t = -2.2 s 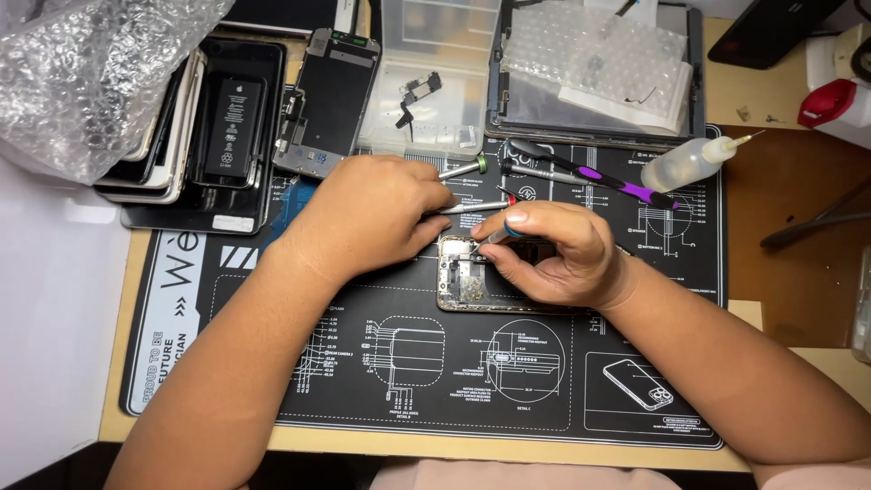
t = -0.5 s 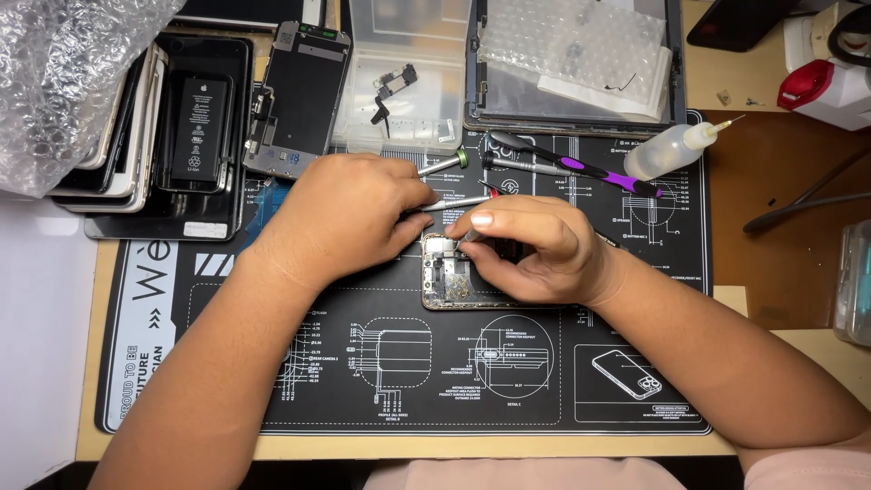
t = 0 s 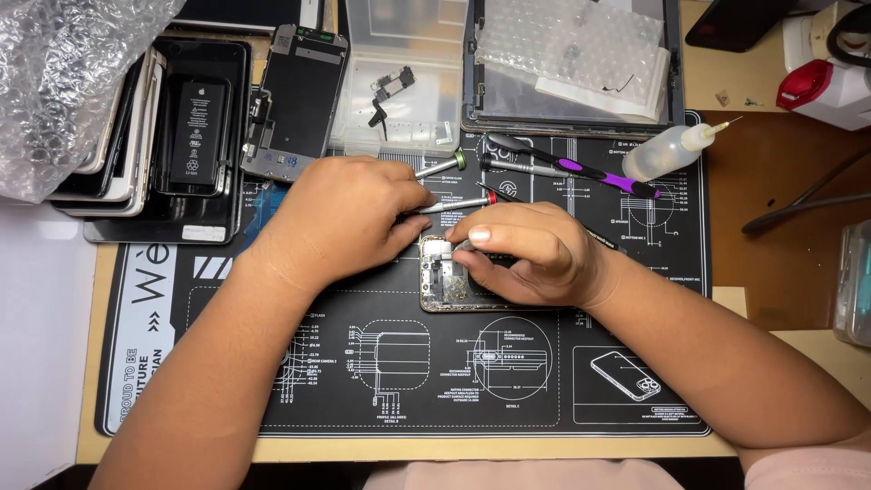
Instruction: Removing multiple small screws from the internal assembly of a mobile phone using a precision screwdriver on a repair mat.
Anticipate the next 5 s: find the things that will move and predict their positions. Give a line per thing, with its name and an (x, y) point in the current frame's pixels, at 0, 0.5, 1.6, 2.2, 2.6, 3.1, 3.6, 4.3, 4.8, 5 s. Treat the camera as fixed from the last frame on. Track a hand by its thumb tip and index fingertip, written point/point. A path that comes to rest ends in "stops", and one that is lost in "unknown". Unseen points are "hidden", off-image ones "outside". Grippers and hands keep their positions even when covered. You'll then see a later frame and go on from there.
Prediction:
blue-capped precision screwdriver: (464, 245) (464, 248) hidden (469, 236) (468, 238) (468, 240) (468, 239) (474, 230) (491, 201) (496, 196)
left hand: (415, 220)/(418, 208) (416, 220)/(419, 208) (423, 219)/(423, 205) (421, 219)/(421, 208) (420, 222)/(420, 208) (420, 219)/(420, 208) (421, 219)/(421, 208) (420, 220)/(418, 208) (421, 219)/(419, 213) (437, 233)/(428, 216)
right hand: (464, 255)/(477, 236) (464, 259)/(476, 238) (472, 249)/(471, 234) (465, 248)/(469, 222) (463, 249)/(469, 224) (462, 254)/(472, 225) (465, 250)/(472, 227) (463, 245)/(472, 213) (484, 222)/(517, 158) (485, 217)/(522, 152)

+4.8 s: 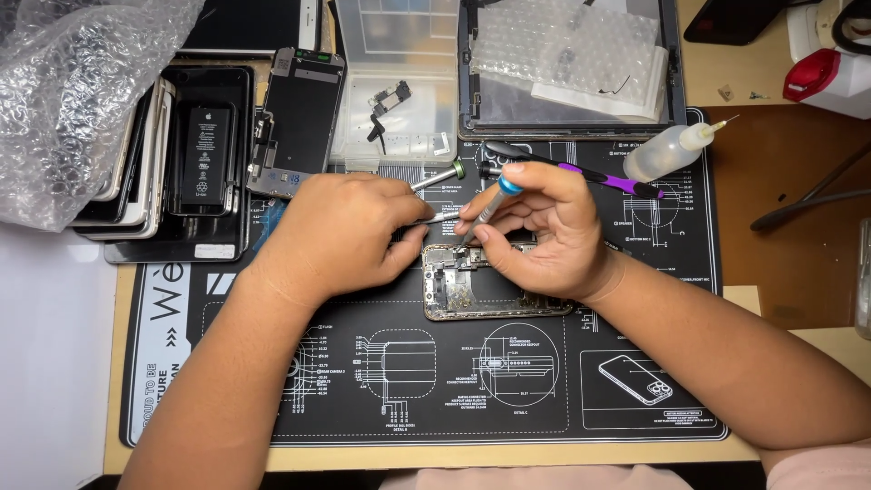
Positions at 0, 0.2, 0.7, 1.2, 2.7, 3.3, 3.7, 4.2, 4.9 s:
blue-capped precision screwdriver: (487, 211) (491, 207) (489, 210) (488, 210) (493, 202) (490, 204) (486, 204) (485, 204) (498, 194)
small silver metal shield plate: (440, 256) (440, 256) (441, 254) hidden hidden hidden hidden hidden (401, 122)
left hand: (420, 231)/(419, 224) (436, 244)/(427, 228) (435, 264)/(429, 248) (438, 258)/(437, 252) (409, 190)/(397, 197) (391, 119)/(382, 127) (391, 109)/(377, 123) (391, 118)/(394, 136) (366, 139)/(366, 140)

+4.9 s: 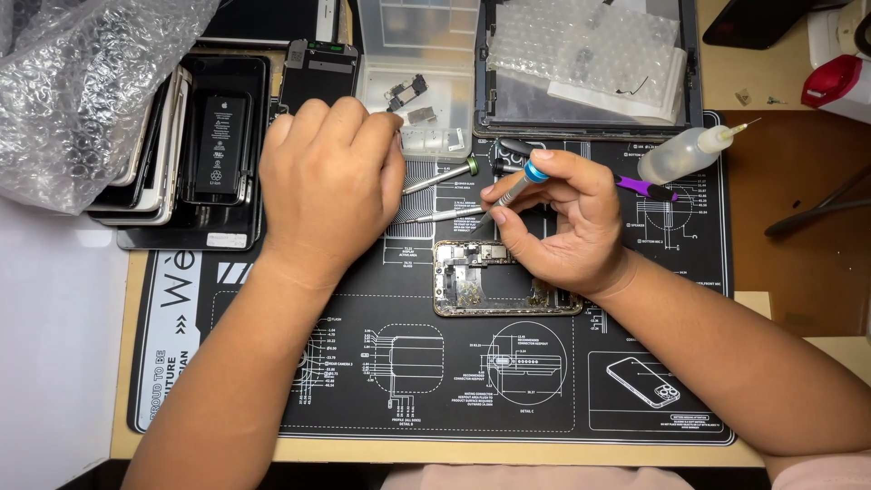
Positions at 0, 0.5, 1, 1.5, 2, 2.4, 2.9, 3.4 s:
blue-capped precision screwdriver: (516, 191) (507, 207) (513, 207) (518, 211) (517, 217) (491, 274) (496, 273) (490, 268)
left hand: (384, 130)/(385, 131) (434, 254)/(426, 250) (423, 248)/(413, 255) (441, 241)/(428, 247) (443, 242)/(426, 246) (432, 247)/(424, 248) (432, 249)/(421, 250) (440, 242)/(429, 244)
right hand: (499, 215)/(541, 162) (495, 230)/(526, 178) (501, 223)/(534, 178) (512, 223)/(541, 186) (509, 225)/(533, 192) (487, 258)/(471, 248) (489, 261)/(478, 248) (488, 249)/(468, 245)

